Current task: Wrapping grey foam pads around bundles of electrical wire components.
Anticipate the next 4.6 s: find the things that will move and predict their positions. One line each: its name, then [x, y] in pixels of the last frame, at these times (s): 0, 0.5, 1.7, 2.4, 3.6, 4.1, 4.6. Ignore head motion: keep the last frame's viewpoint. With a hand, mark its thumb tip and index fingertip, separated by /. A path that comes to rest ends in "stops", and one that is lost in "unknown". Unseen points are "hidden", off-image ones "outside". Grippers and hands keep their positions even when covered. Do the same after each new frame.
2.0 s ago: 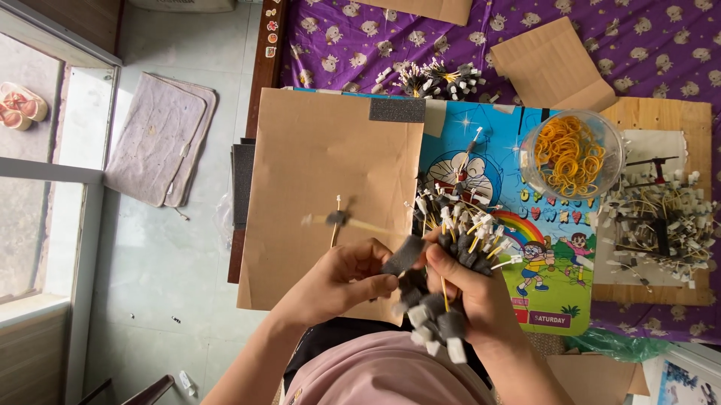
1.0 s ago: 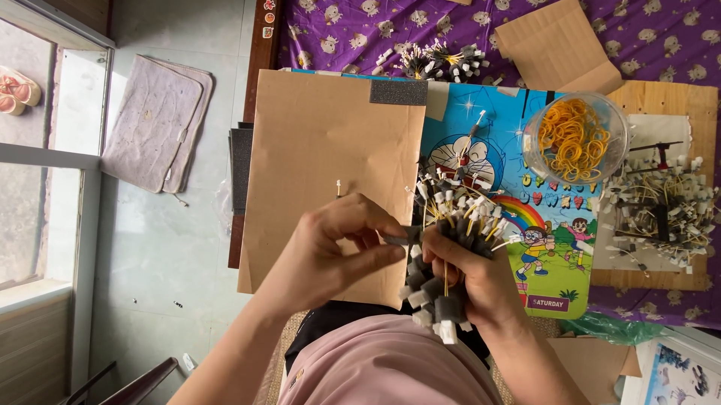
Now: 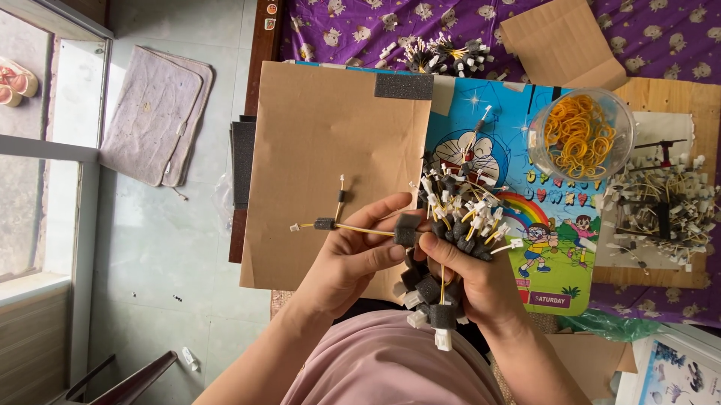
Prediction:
bundle of foam-wrapped wires: [453, 256] [449, 261] [411, 259] [378, 243] [411, 250] [416, 258] [418, 253]
yellow wire with white connectors: [366, 231] [365, 258] hidden hidden hidden hidden hidden
yellow wire with white connectors: [339, 208] [339, 208] [365, 202] [324, 187] [361, 184] stops
grey foam strip: hidden hidden hidden [401, 102] [359, 224] [387, 219] [384, 217]
left hand: [400, 253]/[407, 199] [404, 258]/[407, 228] [356, 186]/[357, 196] [401, 123]/[371, 97] [370, 208]/[374, 161] [385, 225]/[386, 182] [378, 218]/[355, 205]
right hand: [431, 239]/[427, 229] [432, 228]/[425, 237] [394, 234]/[393, 235] [359, 227]/[362, 225] [399, 213]/[390, 215] [410, 211]/[397, 213] [397, 232]/[388, 227]

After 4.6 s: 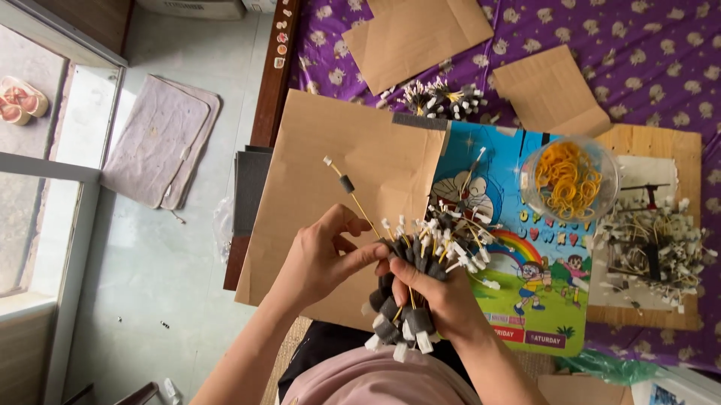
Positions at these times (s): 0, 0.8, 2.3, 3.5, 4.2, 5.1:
bundle of foam-wrapped wires: [417, 283] [432, 289] [441, 280] [420, 275] [384, 232] [510, 270]
yellow wire with white connectors: [367, 218] [356, 270] [359, 249] [395, 264] hidden hidden
grey foam strip: [420, 121] [420, 121] [420, 121] [420, 121] [427, 113] [363, 181]
left hand: [380, 247]/[358, 234] [367, 222]/[380, 210] [389, 255]/[392, 212] [397, 288]/[389, 295] [422, 129]/[397, 119] [336, 169]/[321, 108]
right hand: [397, 262]/[388, 257] [406, 256]/[410, 256] [419, 252]/[416, 250] [408, 252]/[394, 239] [367, 208]/[368, 205] [493, 247]/[501, 245]

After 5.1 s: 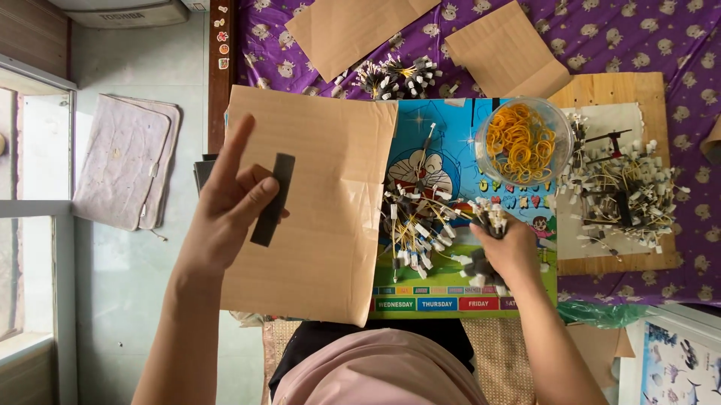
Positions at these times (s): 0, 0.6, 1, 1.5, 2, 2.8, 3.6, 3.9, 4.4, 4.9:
bundle of foam-wrapped wires: [488, 245] [448, 297] [437, 275] [435, 261] [428, 272] [424, 272] [419, 277] [425, 273] [414, 299] [415, 293]
yellow wire with white connectors: [445, 209] [406, 245] [358, 304] [373, 243] [362, 221] [369, 210] [358, 215] [361, 213] [341, 305] [347, 299]
grey foam strip: [273, 200] [361, 302] [330, 328] [301, 252] [367, 262] [372, 253] [366, 254] [358, 256] [329, 291] [341, 274]
left hand: [274, 180]/[250, 117] [374, 255]/[386, 251] [368, 285]/[379, 281] [320, 219]/[326, 212] [381, 253]/[388, 251] [379, 247]/[383, 247] [379, 249]/[370, 219] [367, 262]/[369, 250] [339, 249]/[359, 233] [346, 232]/[351, 231]
right hand: [468, 225]/[477, 221] [427, 283]/[426, 278] [419, 258]/[408, 237] [421, 239]/[419, 236] [422, 241]/[413, 231] [411, 249]/[411, 231] [403, 253]/[399, 236] [410, 243]/[404, 232] [391, 278]/[387, 275] [390, 274]/[390, 274]

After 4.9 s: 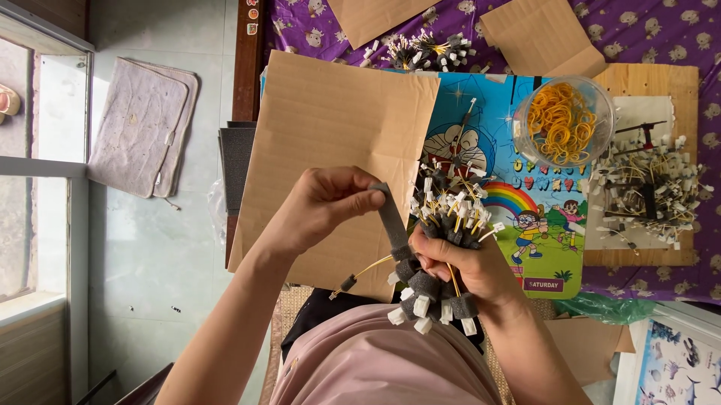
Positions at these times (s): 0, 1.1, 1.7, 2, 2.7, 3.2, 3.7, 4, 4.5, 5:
bundle of foam-wrapped wires: [444, 261] [460, 248] [449, 253] [460, 244] [429, 284] [474, 259] [557, 236] [625, 202] [623, 184] [660, 191]
yellow wire with white connectors: [375, 264] [384, 201] [363, 238] [388, 210] hidden hidden hidden hidden hidden hidden
grey foam strip: [392, 223] [420, 214] [407, 230] hidden hidden hidden hidden hidden hidden hidden
yellow rubber band: hidden hidden hidden hidden hidden hidden hidden hidden [572, 114] [662, 175]
left hand: [378, 197]/[381, 198] [408, 251]/[419, 211] [408, 248]/[416, 218] [402, 244]/[394, 253] [448, 304]/[464, 200] [505, 239]/[508, 232] [593, 149]/[595, 146] [565, 122]/[548, 119] [568, 120]/[559, 121] [644, 186]/[643, 162]
right hand: [420, 240]/[418, 242] [445, 222]/[442, 217] [431, 222]/[424, 226] [439, 218]/[428, 212] [406, 269]/[410, 241] [454, 260]/[507, 179] [552, 234]/[531, 242] [633, 196]/[587, 194] [635, 181]/[608, 178] [654, 182]/[632, 176]

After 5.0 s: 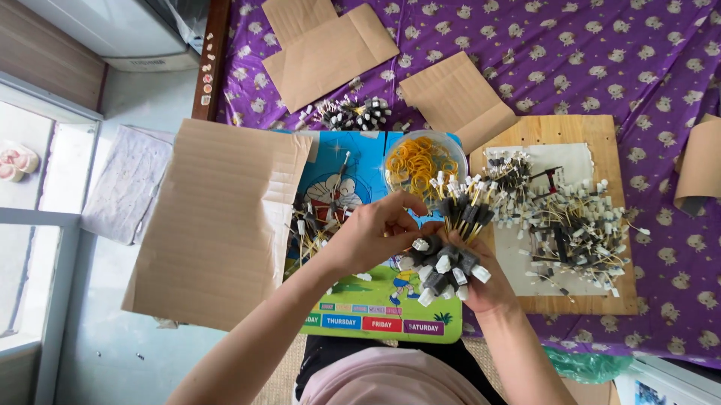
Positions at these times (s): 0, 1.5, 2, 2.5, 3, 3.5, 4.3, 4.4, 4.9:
bundle of foam-wrapped wires: [451, 240] [429, 265] [423, 245] [437, 229] [431, 235] [442, 226] [342, 188] [336, 120] [297, 63]
yellow rubber band: [434, 225] [418, 256] [418, 241] [426, 238] [432, 235] [441, 224] hidden hidden hidden
left hand: [416, 236]/[418, 212] [382, 261]/[391, 265] [362, 276]/[360, 277] [409, 264]/[419, 241] [379, 190]/[386, 169] [385, 188]/[356, 158] [333, 162]/[333, 160] [315, 112]/[308, 106] [282, 264]/[240, 210]
right hand: [458, 231]/[443, 224] [418, 272]/[391, 272] [420, 248]/[397, 240] [432, 238]/[441, 241] [431, 242]/[421, 238] [436, 233]/[425, 230] [429, 250]/[436, 225] [434, 248]/[438, 228] [425, 268]/[425, 258]

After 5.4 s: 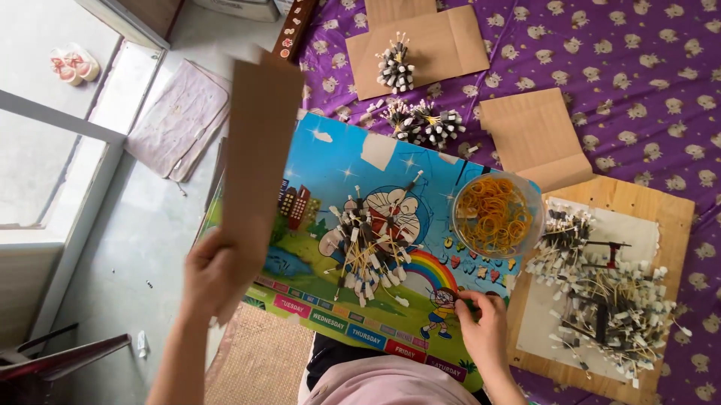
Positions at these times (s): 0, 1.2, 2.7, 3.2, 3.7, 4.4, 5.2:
large brown backing paper: [255, 174] [161, 193] stops
large dark grey foam sheet: outside outside outside outside outside outside [323, 318]
left hand: [232, 251]/[240, 241] [451, 126]/[455, 103] unknown
right hand: [459, 304]/[463, 295] [449, 309]/[452, 301] outside outside unknown

